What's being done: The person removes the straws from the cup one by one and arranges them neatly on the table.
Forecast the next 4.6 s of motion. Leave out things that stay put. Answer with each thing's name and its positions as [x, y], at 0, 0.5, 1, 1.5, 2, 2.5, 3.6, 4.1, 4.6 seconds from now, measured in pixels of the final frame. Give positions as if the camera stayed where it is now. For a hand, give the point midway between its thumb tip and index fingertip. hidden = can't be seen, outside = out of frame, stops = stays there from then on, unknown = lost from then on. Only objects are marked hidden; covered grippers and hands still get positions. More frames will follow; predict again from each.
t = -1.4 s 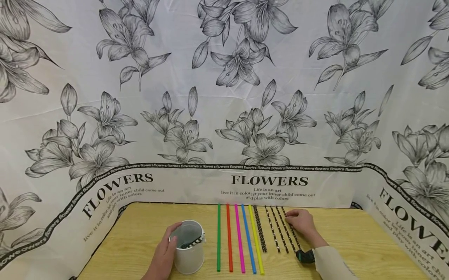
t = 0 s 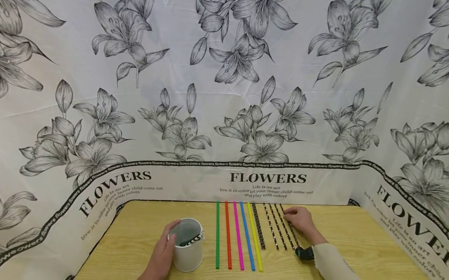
black straw with fine gold pattern: hidden hidden hidden hidden hidden [193, 240] [195, 235] [221, 214] [274, 207]
right hand: [290, 214] [292, 213] [266, 208] [219, 235] [202, 240] [201, 242] [203, 232] [240, 199] [284, 182]

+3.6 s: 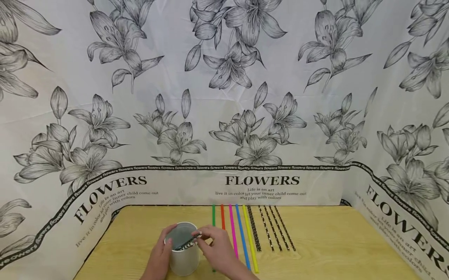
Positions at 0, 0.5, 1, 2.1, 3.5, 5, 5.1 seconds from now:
black straw with fine gold pattern: [192, 238] [218, 213] [271, 204] [295, 222] [290, 226] stops
right hand: [200, 234] [235, 201] [277, 184] [294, 209] [291, 215] stops

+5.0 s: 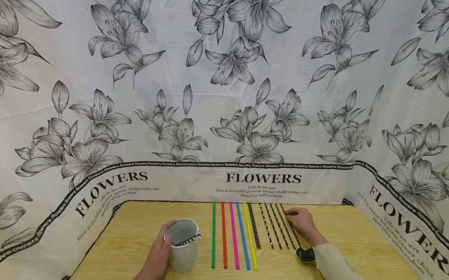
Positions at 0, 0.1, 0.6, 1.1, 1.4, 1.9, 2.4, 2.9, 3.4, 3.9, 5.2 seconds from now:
black straw with pale spots: hidden hidden hidden hidden hidden [189, 239] [190, 238] [195, 234] [238, 218] [295, 221] [305, 217]
right hand: [293, 214] [292, 214] [294, 210] [257, 209] [225, 225] [205, 238] [199, 237] [205, 228] [253, 203] [302, 193] [306, 201]

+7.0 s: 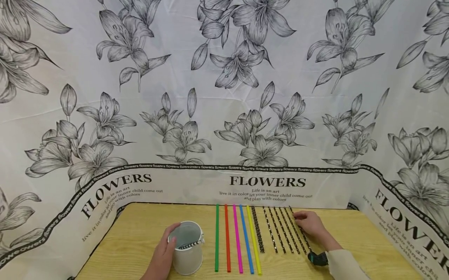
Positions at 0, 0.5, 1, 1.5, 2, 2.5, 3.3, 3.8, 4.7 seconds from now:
right hand: [301, 217] [301, 218] [301, 218] [301, 217] [301, 217] [302, 216] [243, 225] [212, 238] [197, 244]

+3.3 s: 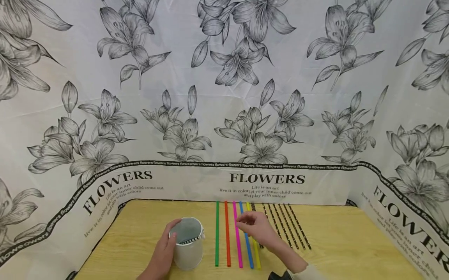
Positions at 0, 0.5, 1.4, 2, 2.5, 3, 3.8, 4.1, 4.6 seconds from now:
plain black straw: hidden hidden [192, 239] [211, 220] [284, 216] [308, 227] [310, 222] [307, 221] [306, 223]
right hand: [243, 221] [212, 234] [198, 240] [225, 213] [288, 190] [313, 206] [310, 205] [307, 207] [307, 210]

